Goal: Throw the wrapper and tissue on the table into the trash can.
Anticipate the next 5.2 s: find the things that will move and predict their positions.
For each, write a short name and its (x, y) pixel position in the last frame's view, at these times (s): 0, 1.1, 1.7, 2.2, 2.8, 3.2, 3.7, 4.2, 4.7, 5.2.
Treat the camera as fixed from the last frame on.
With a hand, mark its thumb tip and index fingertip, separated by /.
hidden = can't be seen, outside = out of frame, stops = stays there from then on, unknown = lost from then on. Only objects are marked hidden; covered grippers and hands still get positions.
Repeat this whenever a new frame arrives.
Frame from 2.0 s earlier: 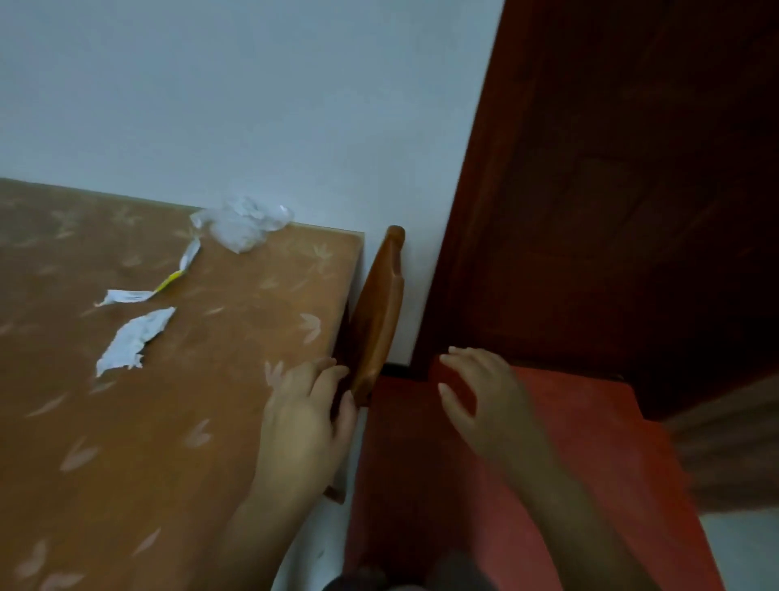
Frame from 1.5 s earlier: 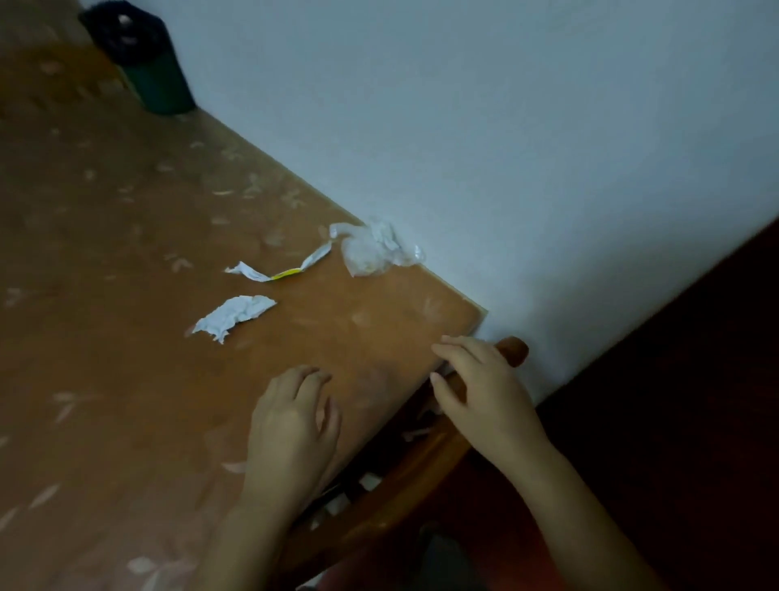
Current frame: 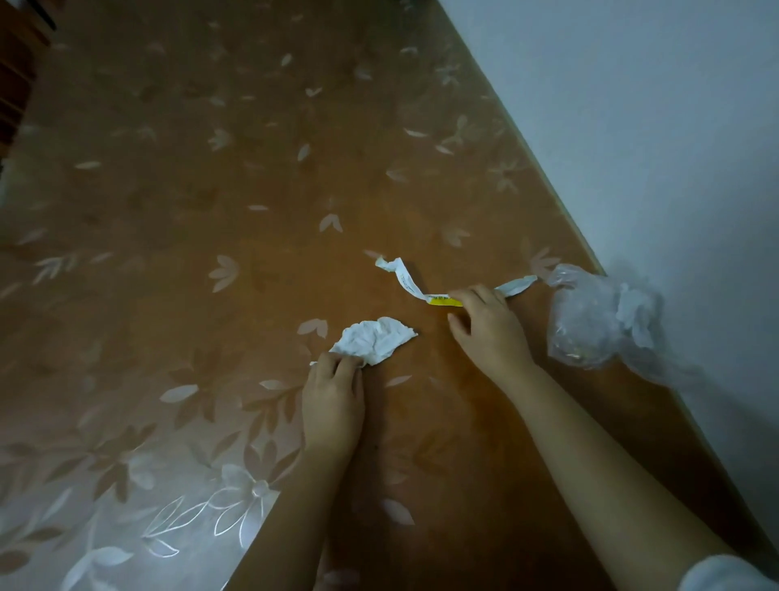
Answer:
white and yellow wrapper: (447, 301) (442, 527) outside outside outside outside outside outside outside outside
large crumpled white tissue: (371, 340) outside outside hidden outside outside outside outside outside outside
left hand: (353, 372)/(357, 368) outside outside unknown
right hand: (454, 315)/(452, 296) (433, 524)/(429, 533) outside outside outside outside outside outside outside outside

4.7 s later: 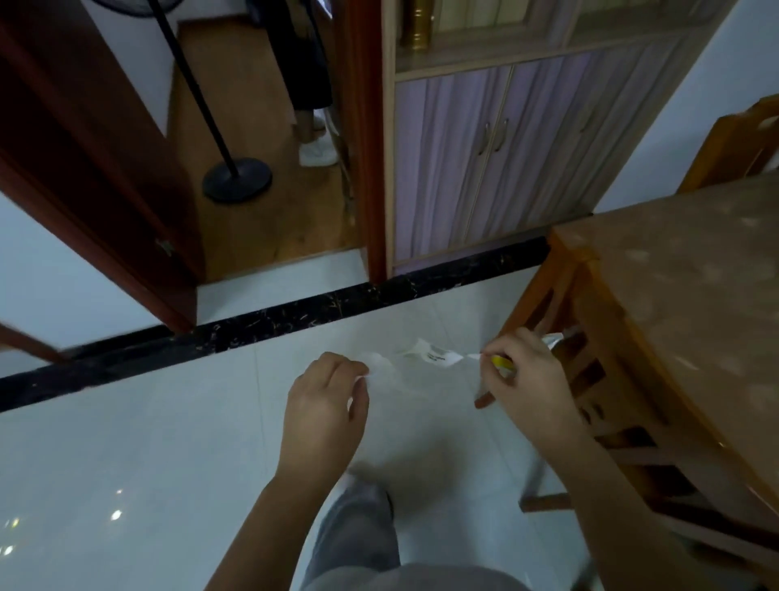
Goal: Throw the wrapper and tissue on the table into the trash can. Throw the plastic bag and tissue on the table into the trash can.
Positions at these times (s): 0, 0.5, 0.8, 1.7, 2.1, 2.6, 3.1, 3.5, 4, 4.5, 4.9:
white and yellow wrapper: (475, 357) (474, 185) (546, 120) (693, 50) (775, 55) outside outside outside hidden hidden hidden
large crumpled white tissue: (382, 373) (412, 190) (489, 116) (652, 39) (735, 32) outside outside outside outside hidden hidden
left hand: (361, 376)/(365, 374) (401, 185)/(403, 193) (479, 110)/(479, 118) (649, 28)/(646, 39) (735, 20)/(731, 32) outside outside outside outside outside outside
right hand: (485, 361)/(488, 360) (482, 187)/(481, 188) (554, 124)/(553, 123) (699, 50)/(696, 54) (778, 57)/(778, 57) outside outside outside outside outside outside

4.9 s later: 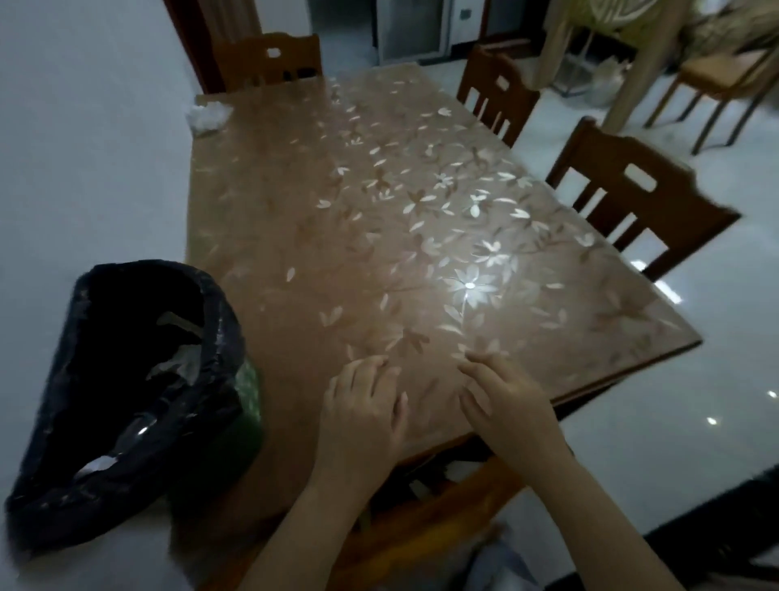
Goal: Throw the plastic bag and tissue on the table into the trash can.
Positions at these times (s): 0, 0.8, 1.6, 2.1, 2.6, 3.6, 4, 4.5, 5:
left hand: (399, 395)/(394, 378) outside outside outside outside/(758, 74) outside outside outside outside
right hand: (464, 391)/(460, 368) outside outside outside outside outside outside outside outside

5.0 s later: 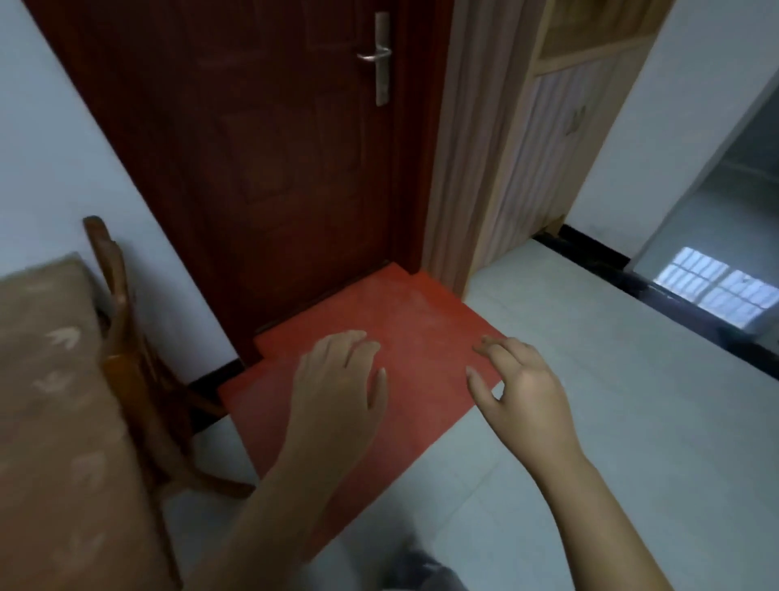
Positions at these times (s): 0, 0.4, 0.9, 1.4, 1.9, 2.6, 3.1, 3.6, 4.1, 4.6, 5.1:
clear plastic bag: hidden outside outside outside outside outside outside outside outside outside (19, 409)
small crumpled white tissue: hidden outside outside outside outside outside outside outside outside outside (2, 414)
left hand: (377, 368)/(369, 351) (302, 295)/(293, 290) (158, 226)/(154, 231) (29, 253)/(22, 257) outside outside outside outside outside outside (47, 423)/(26, 399)
right hand: (471, 369)/(476, 354) (375, 273)/(375, 268) (228, 205)/(232, 205) (98, 206)/(92, 201) outside outside outside outside outside outside outside

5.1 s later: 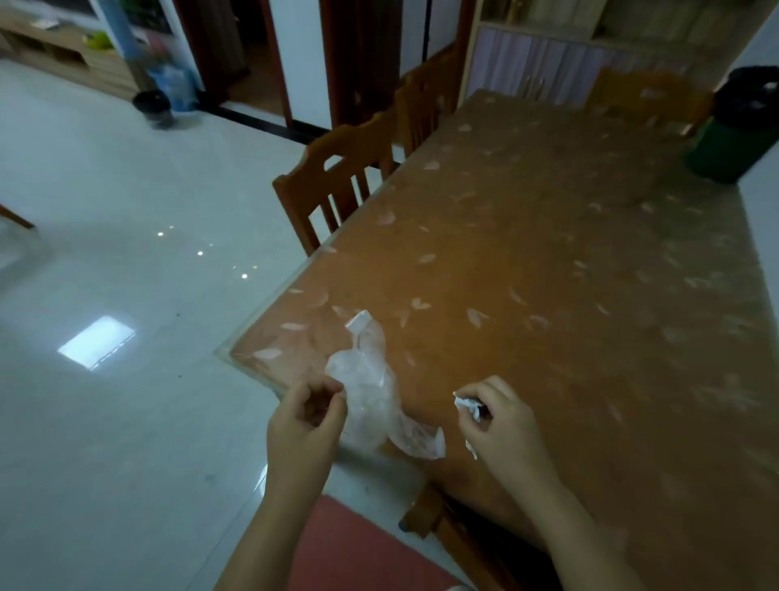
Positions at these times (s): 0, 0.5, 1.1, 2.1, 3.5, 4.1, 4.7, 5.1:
clear plastic bag: (369, 392) (55, 491) (4, 338) (127, 110) (360, 22) (432, 12) (495, 11) (526, 17)
small crumpled white tissue: (470, 409) (212, 428) (157, 318) (187, 131) (380, 35) (454, 23) (502, 21) (530, 22)
left hand: (340, 397)/(347, 394) (33, 506)/(20, 504) outside (119, 110)/(113, 98) (355, 20)/(354, 8) (429, 8)/outside (492, 7)/outside (529, 8)/(529, 1)
right hand: (463, 407)/(453, 403) (192, 431)/(181, 429) (143, 317)/(131, 311) (177, 122)/(172, 116) (377, 25)/(378, 21) (453, 14)/(454, 11) (500, 14)/(503, 11) (529, 15)/(533, 12)

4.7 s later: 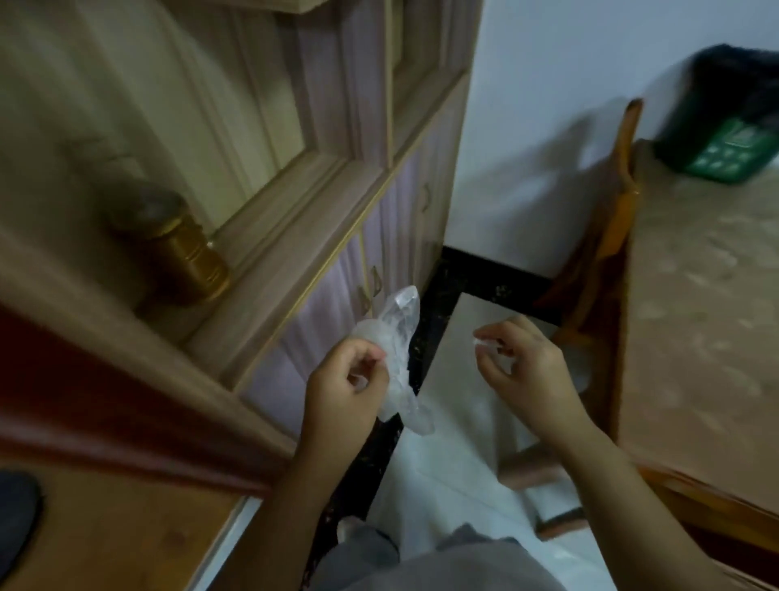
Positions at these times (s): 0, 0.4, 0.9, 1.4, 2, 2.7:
clear plastic bag: (396, 359) (437, 261) (528, 148) (580, 59) outside outside
small crumpled white tissue: (489, 349) (510, 265) (583, 157) (620, 93) (725, 44) hidden
left hand: (380, 366)/(387, 362) (429, 252)/(432, 246) (513, 146)/(523, 134) (578, 54)/(583, 49) outside outside
right hand: (479, 349)/(476, 338) (507, 264)/(508, 251) (579, 152)/(580, 145) (622, 88)/(623, 82) (727, 40)/(730, 34) outside

